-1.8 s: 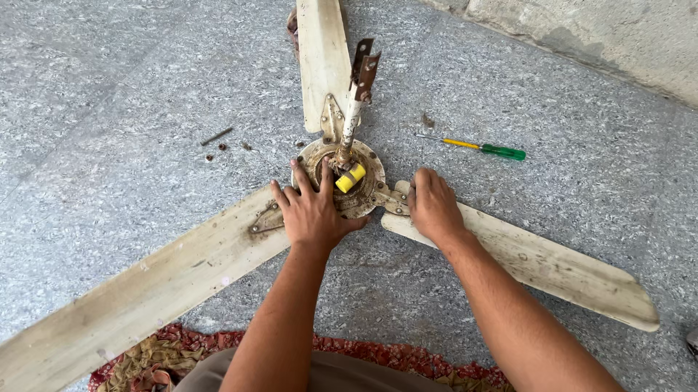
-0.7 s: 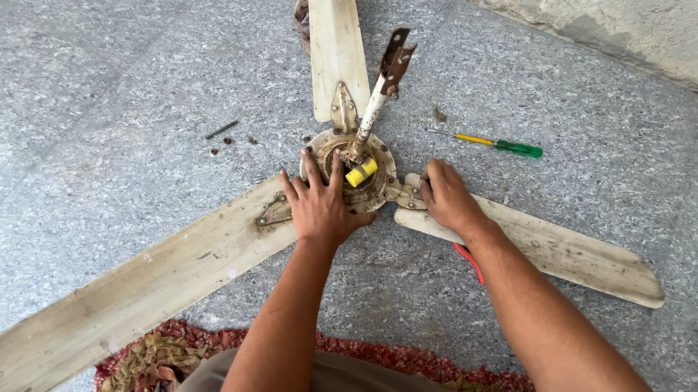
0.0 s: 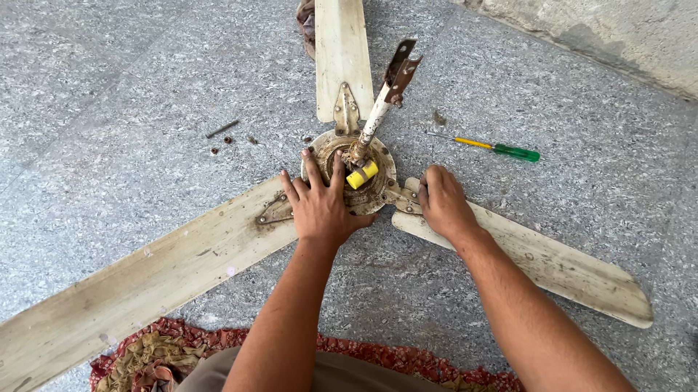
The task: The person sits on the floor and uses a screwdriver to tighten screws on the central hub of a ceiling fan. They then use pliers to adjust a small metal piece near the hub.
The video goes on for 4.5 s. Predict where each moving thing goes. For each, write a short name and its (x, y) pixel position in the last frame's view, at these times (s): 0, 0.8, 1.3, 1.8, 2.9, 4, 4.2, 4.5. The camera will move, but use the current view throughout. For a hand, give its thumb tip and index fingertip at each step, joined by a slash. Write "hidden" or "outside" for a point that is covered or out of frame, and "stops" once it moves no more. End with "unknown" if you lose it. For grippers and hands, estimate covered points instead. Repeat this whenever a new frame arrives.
left hand: (378, 224)/(337, 154) (373, 220)/(328, 154) (365, 218)/(335, 156) (367, 216)/(336, 155) (368, 217)/(336, 155) (366, 216)/(335, 156) (366, 219)/(334, 162) (398, 204)/(372, 157)
right hand: (422, 189)/(427, 184) (399, 190)/(397, 181) (383, 198)/(382, 187) (385, 197)/(384, 189) (386, 199)/(385, 190) (394, 186)/(396, 179) (401, 186)/(401, 178) (404, 188)/(413, 163)

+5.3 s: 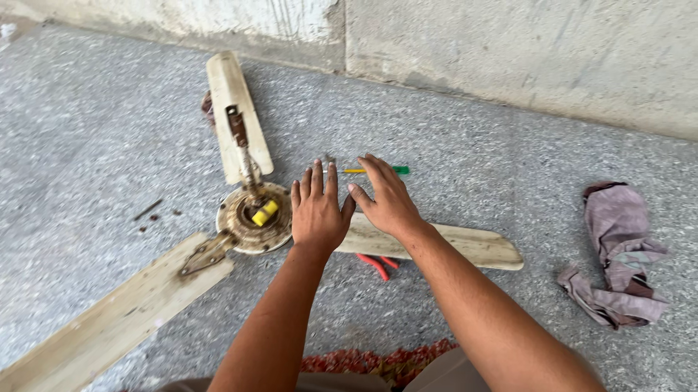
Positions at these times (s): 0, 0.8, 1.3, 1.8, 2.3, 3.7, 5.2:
screwdriver with green handle and yellow shaft: (363, 171) (363, 171) (366, 173) (365, 173) (341, 168) (295, 197) (294, 200)
left hand: (352, 195)/(329, 163) (369, 184)/(353, 157) (359, 183)/(358, 161) (350, 175)/(352, 172) (328, 179)/(331, 173) (299, 205)/(297, 194) (299, 210)/(297, 202)
right hand: (350, 187)/(361, 157) (371, 172)/(382, 149) (379, 188)/(372, 161) (384, 185)/(373, 169) (364, 159)/(367, 137) (301, 182)/(290, 148) (302, 187)/(286, 160)

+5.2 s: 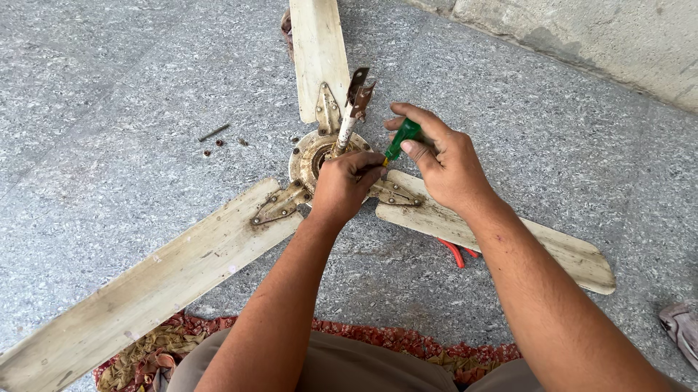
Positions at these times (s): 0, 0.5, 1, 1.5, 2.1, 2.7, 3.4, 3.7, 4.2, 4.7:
screwdriver with green handle and yellow shaft: (388, 159) (387, 161) (386, 162) (387, 163) (384, 163) (390, 157) (386, 159) (387, 155) (386, 155) (390, 136)
left hand: (385, 169)/(384, 159) (382, 172)/(383, 161) (386, 174)/(380, 163) (387, 174)/(383, 161) (386, 173)/(384, 164) (393, 172)/(388, 152) (393, 173)/(388, 147) (389, 171)/(385, 150) (386, 164)/(387, 143) (391, 139)/(391, 121)
right hand: (404, 145)/(393, 108) (399, 153)/(387, 116) (394, 157)/(385, 128) (384, 156)/(399, 138) (385, 158)/(381, 130) (377, 161)/(390, 144) (381, 156)/(388, 134) (374, 162)/(394, 144) (389, 146)/(387, 123) (394, 125)/(400, 79)

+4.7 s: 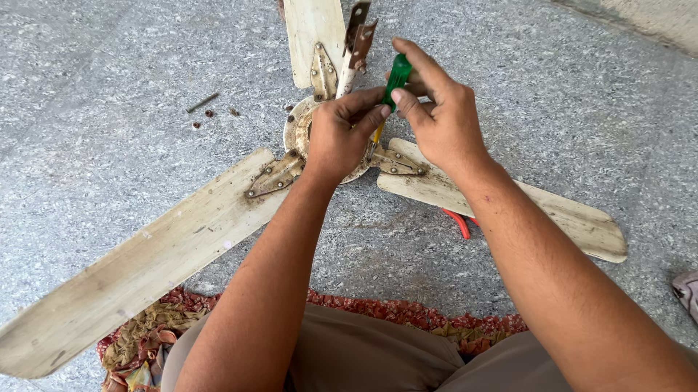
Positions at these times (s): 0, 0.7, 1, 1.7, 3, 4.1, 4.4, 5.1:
left hand: (388, 111)/(388, 91) (392, 111)/(360, 79) (376, 105)/(354, 90) (341, 94)/(331, 88) (339, 97)/(330, 95) stops
right hand: (391, 95)/(397, 42) (405, 85)/(414, 31) (404, 86)/(406, 33) (405, 80)/(406, 37) (411, 74)/(434, 58) (405, 77)/(432, 67) (406, 77)/(417, 66) (406, 80)/(434, 61)

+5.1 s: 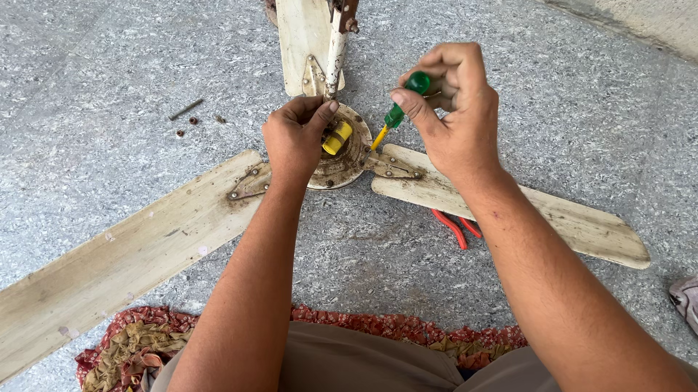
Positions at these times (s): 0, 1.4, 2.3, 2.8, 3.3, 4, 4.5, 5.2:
right hand: (397, 88)/(425, 70) (393, 93)/(389, 60) (402, 100)/(389, 69) (380, 109)/(394, 95) (408, 102)/(403, 100) (389, 105)/(391, 78) (401, 92)/(388, 62) (395, 94)/(405, 79)

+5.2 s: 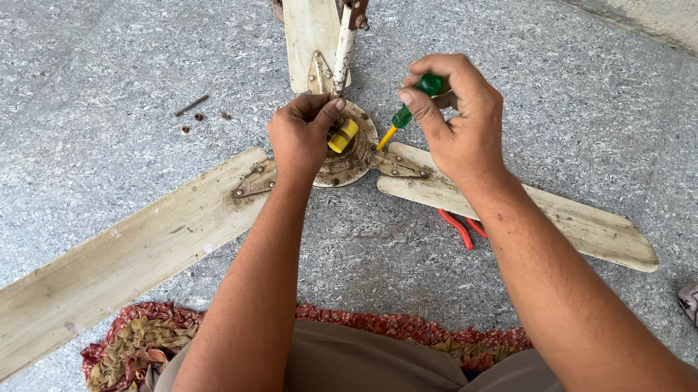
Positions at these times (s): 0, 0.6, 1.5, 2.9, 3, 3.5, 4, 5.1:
left hand: (341, 105)/(333, 103) (341, 105)/(332, 103) (341, 104)/(332, 103) (341, 105)/(332, 105) (341, 105)/(332, 104) (343, 102)/(329, 98) (345, 125)/(332, 115) (358, 150)/(310, 97)
right hand: (403, 91)/(413, 76) (405, 89)/(406, 67) (390, 105)/(411, 73) (399, 97)/(394, 76) (395, 96)/(390, 77) (391, 102)/(394, 92) (389, 104)/(392, 96) (400, 98)/(410, 85)

